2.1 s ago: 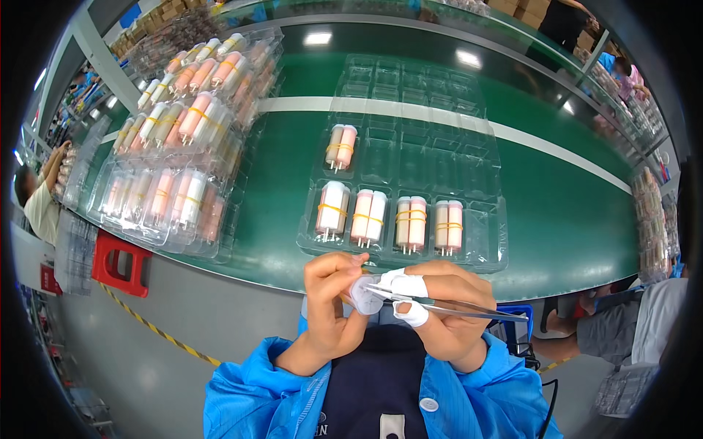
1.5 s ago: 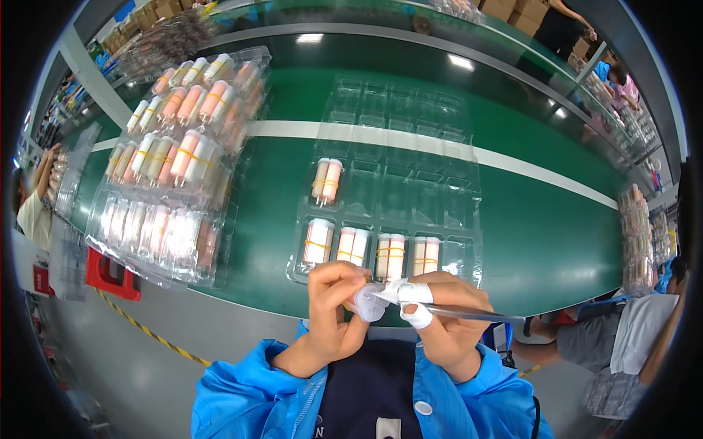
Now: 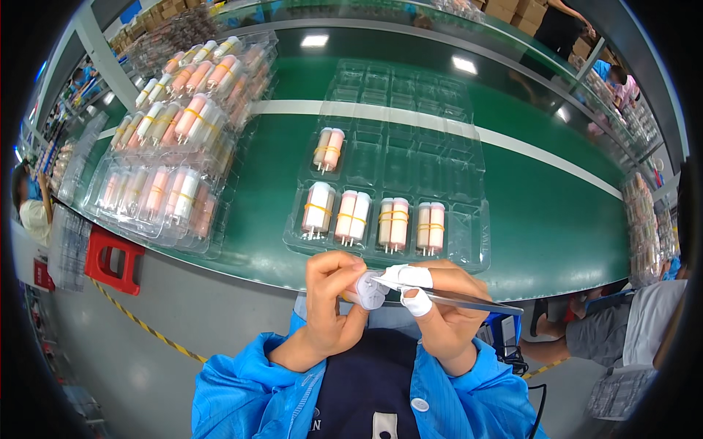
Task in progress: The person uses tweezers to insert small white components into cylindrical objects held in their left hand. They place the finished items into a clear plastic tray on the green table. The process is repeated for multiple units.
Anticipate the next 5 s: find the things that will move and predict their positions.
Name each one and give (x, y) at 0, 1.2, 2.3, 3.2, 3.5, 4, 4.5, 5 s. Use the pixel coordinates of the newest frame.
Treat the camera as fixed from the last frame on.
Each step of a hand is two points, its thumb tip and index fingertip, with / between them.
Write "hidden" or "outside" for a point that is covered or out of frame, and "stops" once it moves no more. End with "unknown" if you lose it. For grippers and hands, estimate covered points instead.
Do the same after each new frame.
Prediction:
metal tweezers: (445, 296) (444, 286) (464, 284) (442, 301) (444, 294) (448, 247) (477, 263) (469, 268)
rubber-banded bundle of pastel tubes: (368, 290) (366, 286) (355, 278) (364, 288) (363, 285) (368, 288) (356, 276) (356, 275)
left hand: (367, 288)/(358, 267) (363, 286)/(367, 263) (359, 299)/(364, 243) (368, 291)/(357, 262) (367, 292)/(360, 260) (368, 295)/(368, 262) (356, 291)/(366, 244) (355, 290)/(366, 242)
right hand: (401, 294)/(407, 273) (399, 284)/(397, 272) (431, 287)/(431, 265) (397, 292)/(401, 276) (396, 286)/(398, 272) (408, 264)/(403, 257) (457, 262)/(448, 253) (444, 269)/(439, 257)

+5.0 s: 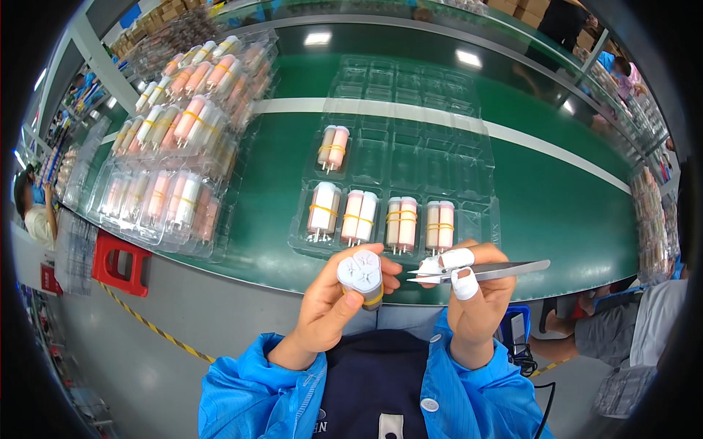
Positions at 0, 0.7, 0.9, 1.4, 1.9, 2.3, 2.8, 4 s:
metal tweezers: (480, 271) (460, 299) (459, 299) (456, 296) (458, 296) (456, 298) (481, 273) (459, 286)
rubber-banded bundle of pastel tubes: (362, 279) (368, 291) (368, 291) (368, 291) (368, 291) (369, 292) (363, 284) (362, 278)
left hand: (362, 295)/(373, 244) (378, 295)/(357, 266) (376, 293)/(357, 265) (374, 293)/(359, 266) (372, 291)/(358, 266) (362, 293)/(362, 269) (376, 296)/(356, 254) (360, 291)/(374, 247)
right hand: (454, 273)/(449, 260) (414, 299)/(418, 276) (412, 297)/(414, 274) (414, 293)/(416, 273) (415, 292)/(415, 275) (407, 292)/(407, 279) (446, 276)/(441, 262) (421, 291)/(420, 272)

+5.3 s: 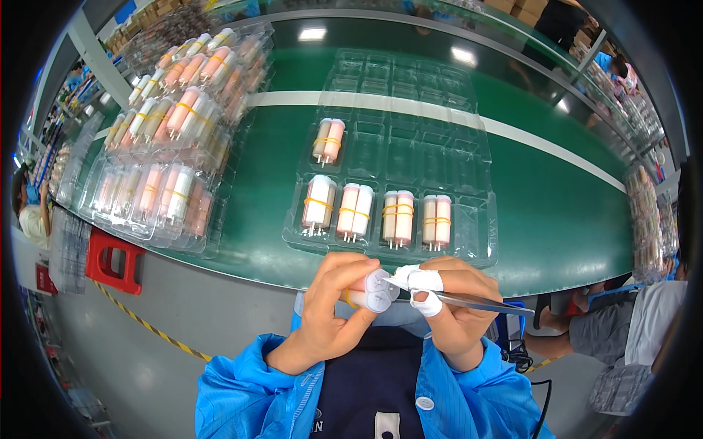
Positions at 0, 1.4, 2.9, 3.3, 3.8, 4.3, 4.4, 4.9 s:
metal tweezers: (457, 300) (538, 255) (530, 248) (528, 249) (529, 248) (530, 246) (531, 246) (523, 251)
rubber-banded bundle of pastel tubes: (372, 291) (365, 272) (373, 275) (486, 217) (478, 220) (471, 222) stops
rubber-banded bundle of pastel tubes: (185, 111) (185, 111) (185, 111) (185, 111) (185, 111) (185, 111) (185, 111) (161, 130)
left hand: (382, 300)/(372, 263) (369, 288)/(376, 243) (386, 292)/(385, 240) (490, 242)/(485, 199) (497, 255)/(490, 201) (148, 172)/(134, 147) (147, 162)/(132, 137) (158, 130)/(150, 130)
right hand: (410, 293)/(414, 277) (526, 245)/(526, 232) (510, 237)/(510, 234) (505, 238)/(506, 238) (507, 238)/(511, 232) (511, 236)/(513, 233) (512, 237)/(514, 234) (499, 241)/(502, 239)

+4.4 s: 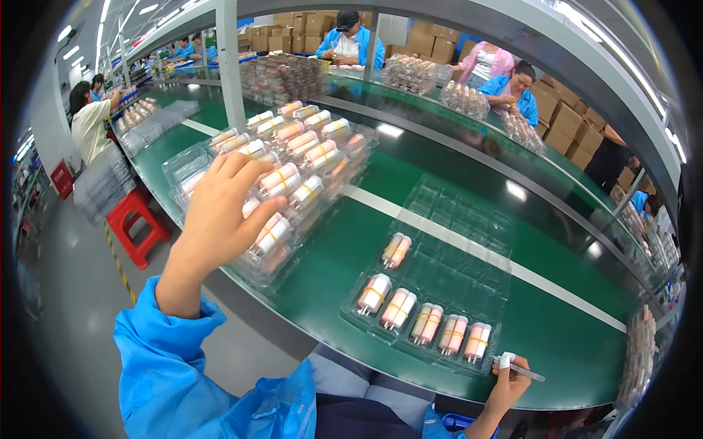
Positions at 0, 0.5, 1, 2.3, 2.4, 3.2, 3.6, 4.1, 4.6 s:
metal tweezers: (518, 369) (510, 371) (508, 368) (452, 387) stops
rubber-banded bundle of pastel tubes: (279, 180) (266, 172) (260, 164) (387, 375) stops
left hand: (271, 202)/(266, 176) (273, 175)/(265, 170) (266, 166)/(263, 149) (390, 380)/(400, 353) stops
right hand: (505, 359)/(507, 357) (493, 360)/(496, 359) (494, 360)/(498, 357) (416, 381)/(424, 367) stops

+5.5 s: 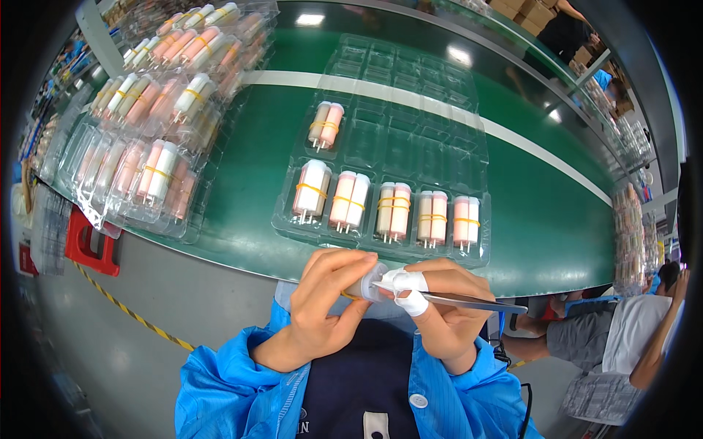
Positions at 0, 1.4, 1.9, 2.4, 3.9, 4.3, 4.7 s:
metal tweezers: (450, 300) (486, 275) (486, 276) (478, 271) (486, 279) (469, 303) (471, 300)
rubber-banded bundle of pastel tubes: (367, 283) hidden hidden hidden (373, 284) (381, 285) (384, 289)
right hand: (401, 294)/(402, 278) (454, 276)/(452, 263) (454, 276)/(451, 264) (454, 273)/(454, 260) (460, 275)/(461, 261) (422, 300)/(431, 277) (421, 295)/(428, 276)

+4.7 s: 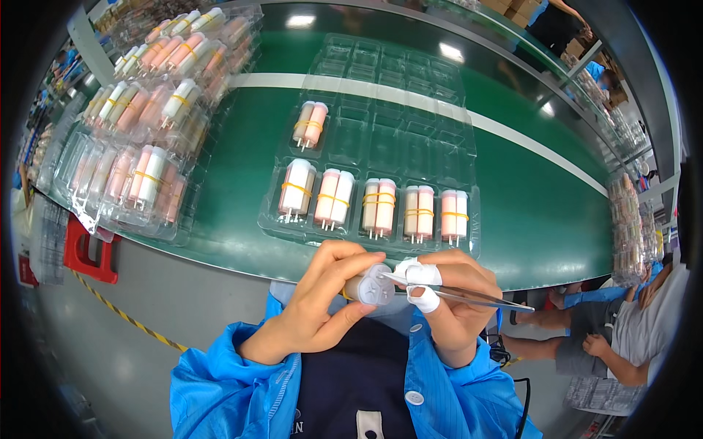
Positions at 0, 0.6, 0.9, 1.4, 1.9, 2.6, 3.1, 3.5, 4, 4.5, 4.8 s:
metal tweezers: (458, 294) (458, 292) (457, 290) (459, 287) (457, 284) (470, 274) (461, 287) (455, 284) stops
rubber-banded bundle of pastel tubes: (370, 285) (370, 286) (369, 285) (368, 287) (366, 283) (358, 276) (357, 275) (358, 279) (363, 274) stops
left hand: (375, 307)/(379, 256) (372, 308)/(379, 257) (372, 306)/(377, 256) (370, 306)/(377, 259) (373, 305)/(375, 256) (363, 299)/(369, 249) (358, 297)/(367, 246) (363, 303)/(366, 253) (370, 299)/(364, 242) (371, 296)/(371, 249) (372, 296)/(372, 251)
right hand: (407, 291)/(413, 271) (407, 290)/(413, 268) (407, 287)/(410, 267) (410, 285)/(413, 267) (407, 280)/(404, 267) (433, 285)/(430, 264) (418, 297)/(417, 271) (411, 294)/(414, 268) (412, 291)/(417, 268) (404, 284)/(408, 263) (405, 283)/(410, 263)

